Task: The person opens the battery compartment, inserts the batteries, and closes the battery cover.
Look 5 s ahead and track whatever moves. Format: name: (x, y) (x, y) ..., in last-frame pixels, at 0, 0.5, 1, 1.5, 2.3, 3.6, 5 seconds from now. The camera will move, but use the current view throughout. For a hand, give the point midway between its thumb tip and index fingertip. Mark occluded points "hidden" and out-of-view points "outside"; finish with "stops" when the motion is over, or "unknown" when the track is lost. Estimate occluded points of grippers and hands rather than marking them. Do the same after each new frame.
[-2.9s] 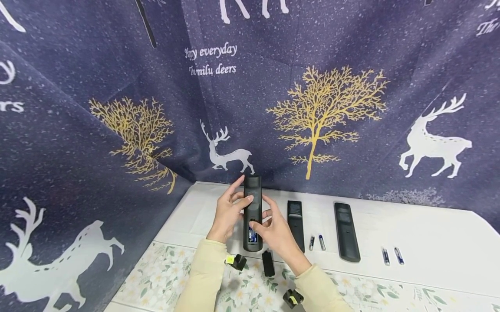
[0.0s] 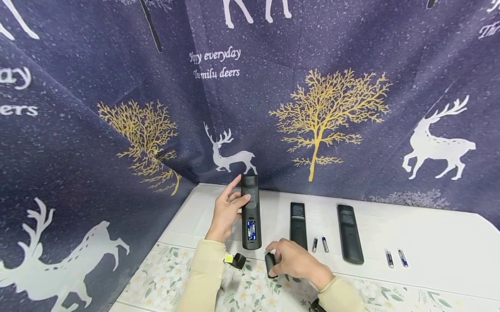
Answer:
black battery cover: (271, 265) (273, 269) (272, 269) (275, 253) (267, 233) (253, 229) (252, 231)
right hand: (267, 264) (270, 267) (271, 264) (272, 247) (266, 225) (250, 223) (256, 208)

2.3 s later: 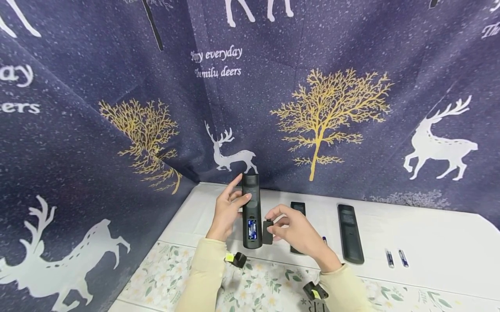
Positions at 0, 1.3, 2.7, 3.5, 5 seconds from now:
black remote with rounded ends: (252, 211) (252, 211) (252, 212) (254, 212) (258, 227)
black battery cover: (267, 232) (254, 228) (253, 231) (255, 229) (259, 242)
left hand: (244, 184) (244, 184) (245, 184) (248, 186) (251, 203)
right hand: (266, 225) (251, 223) (257, 207) (260, 205) (262, 220)

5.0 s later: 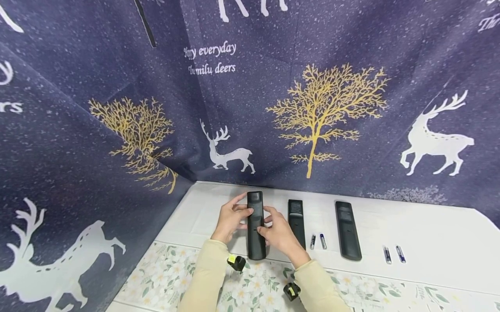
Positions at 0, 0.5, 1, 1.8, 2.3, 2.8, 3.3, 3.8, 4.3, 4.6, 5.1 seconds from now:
black remote with rounded ends: (255, 225) (254, 224) (253, 226) (255, 228) (256, 228) (255, 229) (254, 227) (263, 215) stops
left hand: (248, 202) (247, 204) (245, 208) (246, 210) (246, 211) (246, 212) (245, 211) (256, 201) (278, 198) (285, 202) (291, 204)
right hand: (259, 218) (257, 223) (255, 228) (255, 232) (254, 232) (254, 233) (255, 232) (269, 228) (293, 218) (304, 219) (304, 217)

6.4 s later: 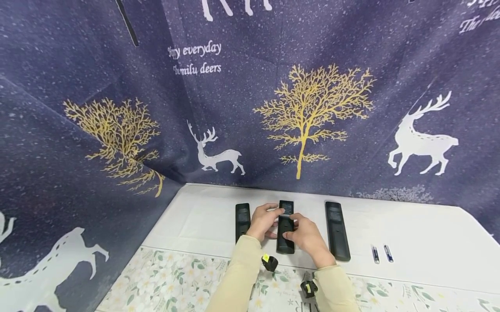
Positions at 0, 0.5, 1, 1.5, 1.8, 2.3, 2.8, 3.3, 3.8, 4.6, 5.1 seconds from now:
black remote with square ends: (286, 227) (284, 221) (283, 219) (282, 220) (280, 219) (279, 218) (280, 218) (277, 217) stops
black battery cover: (286, 237) (286, 233) (285, 232) (285, 232) (284, 231) (283, 230) (283, 230) (283, 228) (282, 229) (288, 223) (297, 216)
left hand: (280, 208) (278, 204) (277, 201) (276, 198) (275, 197) stops
right hand: (287, 227) (286, 223) (286, 220) (289, 219) (290, 220) (282, 229) (283, 230) (284, 226) (284, 225) (291, 216) (299, 211)

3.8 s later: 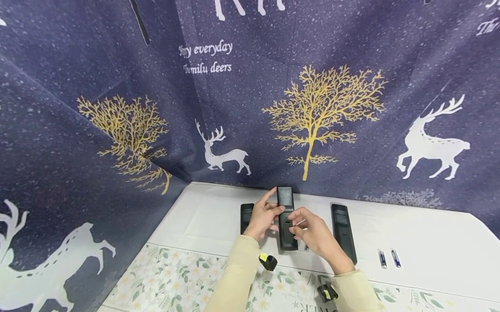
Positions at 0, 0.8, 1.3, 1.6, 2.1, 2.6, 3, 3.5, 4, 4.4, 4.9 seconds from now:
black battery cover: (289, 231) (294, 224) (303, 217) (305, 219) (309, 223) stops
right hand: (290, 226) (298, 217) (306, 212) (308, 215) (310, 220) (310, 221) (311, 224) (306, 230) (307, 242) (307, 246) (304, 247)

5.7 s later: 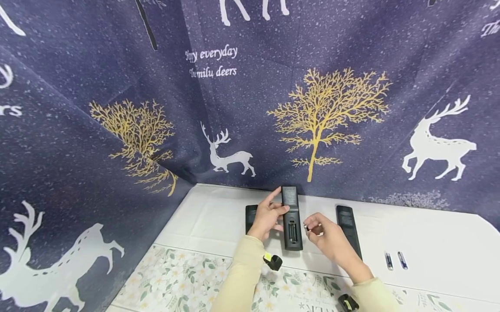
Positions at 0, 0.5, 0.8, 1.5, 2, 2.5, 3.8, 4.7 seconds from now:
blue and silver battery: (306, 228) (304, 227) (301, 228) (300, 230) (296, 232) (294, 230) stops
right hand: (307, 231) (303, 229) (300, 232) (299, 233) (298, 236) (292, 239) (297, 224) (296, 222)

